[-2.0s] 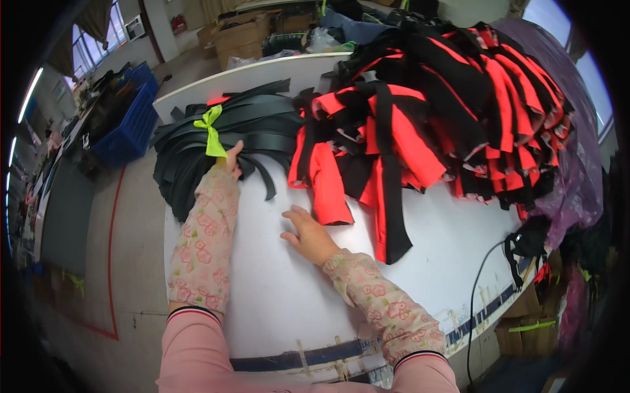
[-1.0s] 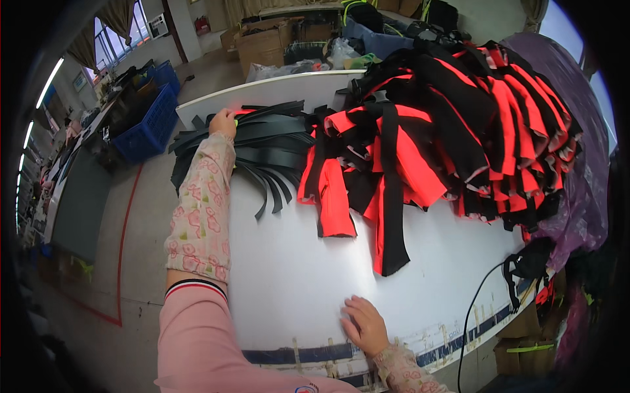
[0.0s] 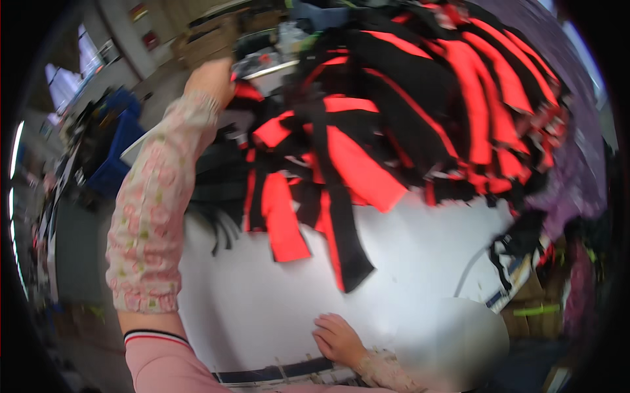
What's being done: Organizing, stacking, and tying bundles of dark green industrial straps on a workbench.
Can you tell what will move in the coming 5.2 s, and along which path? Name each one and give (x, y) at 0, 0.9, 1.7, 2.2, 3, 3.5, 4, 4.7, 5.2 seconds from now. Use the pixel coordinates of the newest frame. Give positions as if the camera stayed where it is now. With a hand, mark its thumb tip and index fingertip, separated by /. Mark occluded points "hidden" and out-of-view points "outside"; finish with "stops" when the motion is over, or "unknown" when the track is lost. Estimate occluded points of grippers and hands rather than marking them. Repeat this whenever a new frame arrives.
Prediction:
large purple plastic bag: (571, 128) (571, 128) (571, 128) (571, 128) (571, 128) (571, 128) (571, 128) (532, 70) (520, 51)
wooden stick: hidden (516, 251) (506, 253) (516, 261) (518, 248) (531, 243) hidden hidden hidden
left hand: (230, 81)/(226, 76) (416, 361)/(411, 364) (463, 304)/(464, 316) (478, 286)/(479, 292) (476, 275)/(477, 283) (511, 264)/(500, 272) unknown
right hand: (319, 338)/(317, 332) (485, 368)/(486, 362) (489, 267)/(491, 270) (499, 299)/(497, 288) (512, 266)/(508, 271) (527, 243)/(527, 247) (579, 155)/(575, 157) (575, 89)/(574, 89) (581, 84)/(580, 78)

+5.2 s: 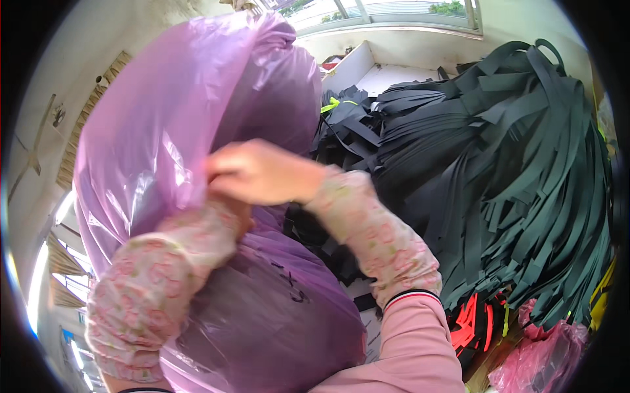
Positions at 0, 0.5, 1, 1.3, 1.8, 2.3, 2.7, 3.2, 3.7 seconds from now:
large bundle of dark green straps: (313, 221) (313, 221) (313, 221) (301, 216) (296, 212) (297, 196) (350, 107) (106, 290) hidden
neon yellow fabric tie: hidden (314, 179) (314, 179) (320, 181) (305, 182) (318, 174) (365, 94) (158, 290) hidden
large purple plastic bag: (212, 196) (213, 211) (196, 220) (201, 225) (192, 225) (212, 223) (241, 226) (169, 356) (169, 356)
left hand: (248, 224)/(243, 197) (203, 199)/(205, 198) (187, 225)/(183, 220) (184, 231)/(180, 223) (180, 235)/(179, 227) (184, 228)/(180, 221) (236, 203)/(234, 200) (159, 343)/(201, 156) outside/(102, 379)
right hand: (218, 184)/(199, 180) (306, 201)/(302, 198) (287, 210)/(286, 209) (291, 217)/(291, 214) (293, 218)/(294, 217) (301, 191)/(313, 189) (370, 84)/(395, 110) unknown

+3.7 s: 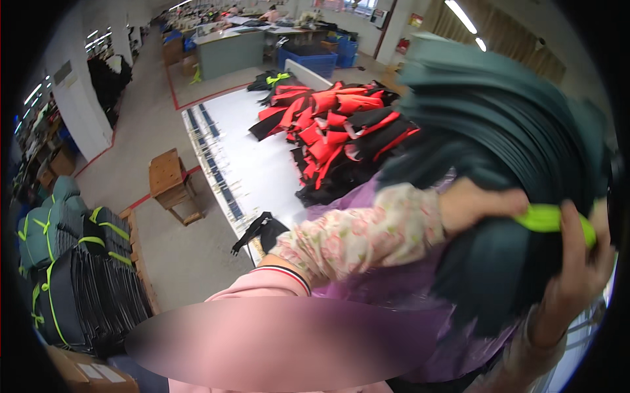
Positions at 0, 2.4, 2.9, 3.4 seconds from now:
large bundle of dark green straps: (507, 187) (255, 104) (242, 105) (242, 105)
neon yellow fabric tie: (551, 219) (259, 96) (242, 91) (242, 91)
left hand: (521, 201)/(524, 196) (263, 122)/(259, 128) (269, 151)/(269, 155) (250, 181)/(251, 185)

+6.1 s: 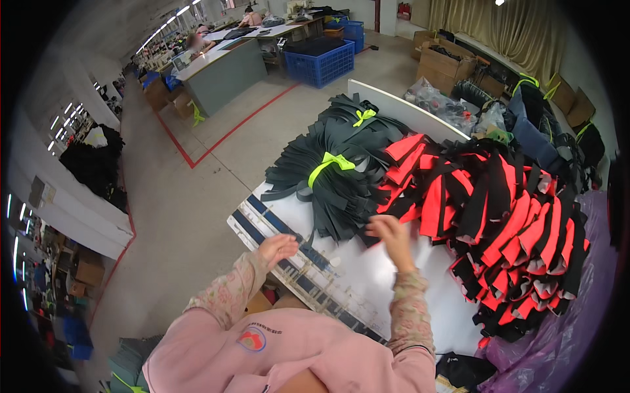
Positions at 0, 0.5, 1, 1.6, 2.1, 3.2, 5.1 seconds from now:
neon yellow fabric tie: (331, 163) (331, 163) (331, 163) (331, 163) (331, 163) (330, 184) hidden
long red and black fabric piece: (394, 214) (394, 214) (403, 204) (454, 183) (450, 160) hidden hidden
left hand: (287, 238)/(294, 240) (297, 214)/(298, 208) (272, 229)/(276, 224) (281, 253)/(287, 246) (276, 253)/(281, 248) (336, 164)/(329, 159) (327, 218)/(345, 174)
right hand: (377, 223)/(373, 220) (315, 216)/(315, 208) (376, 220)/(387, 216) (442, 199)/(456, 187) (435, 180)/(446, 167) (328, 186)/(339, 176) unknown

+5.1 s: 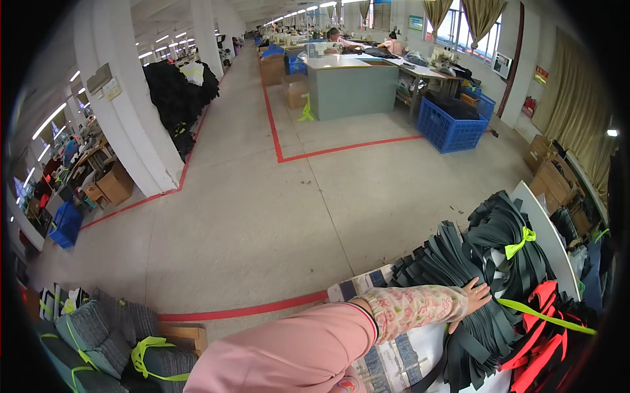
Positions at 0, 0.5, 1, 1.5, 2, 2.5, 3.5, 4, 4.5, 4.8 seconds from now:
large bundle of dark green straps: (468, 300) (476, 320) (468, 306) (478, 306) (478, 299) (486, 297) (485, 293) (476, 283) stops
left hand: (447, 335)/(490, 293) (444, 316)/(488, 283) (445, 316)/(488, 282) (456, 316)/(497, 287) (418, 309)/(453, 282) (435, 291)/(461, 286) (437, 313)/(440, 314) (436, 327)/(443, 327) (441, 330)/(448, 330) (441, 330)/(447, 329)

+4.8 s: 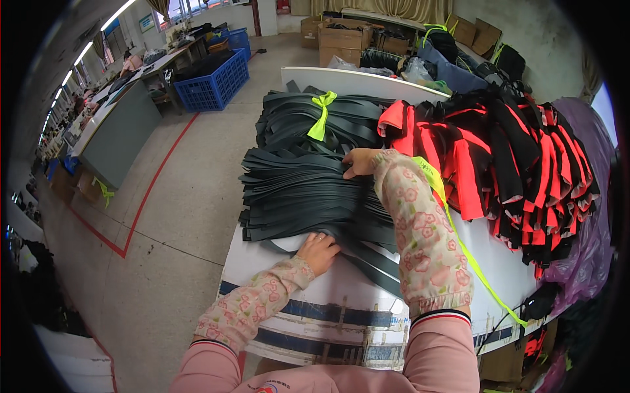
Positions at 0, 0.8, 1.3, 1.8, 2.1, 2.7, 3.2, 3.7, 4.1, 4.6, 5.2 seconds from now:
handful of dark green straps: hidden hidden hidden hidden hidden hidden hidden (330, 161) (342, 207) (332, 277) (336, 271)
left hand: (334, 258)/(338, 251) (337, 260)/(343, 249) (345, 258)/(347, 249) (351, 255)/(351, 243) (352, 254)/(351, 243) (349, 256)/(350, 249) (341, 260)/(345, 248) (341, 259)/(344, 250) (332, 267)/(340, 261) (322, 280)/(336, 260) (326, 267)/(333, 260)
right hand: (346, 179)/(346, 164) (344, 175)/(349, 167) (352, 168)/(361, 164) (357, 160)/(365, 160) (359, 162)/(365, 158) (361, 160)/(365, 154) (356, 169)/(354, 162) (347, 162)/(353, 154) (357, 211)/(363, 206) (347, 285)/(353, 278) (351, 286)/(354, 262)

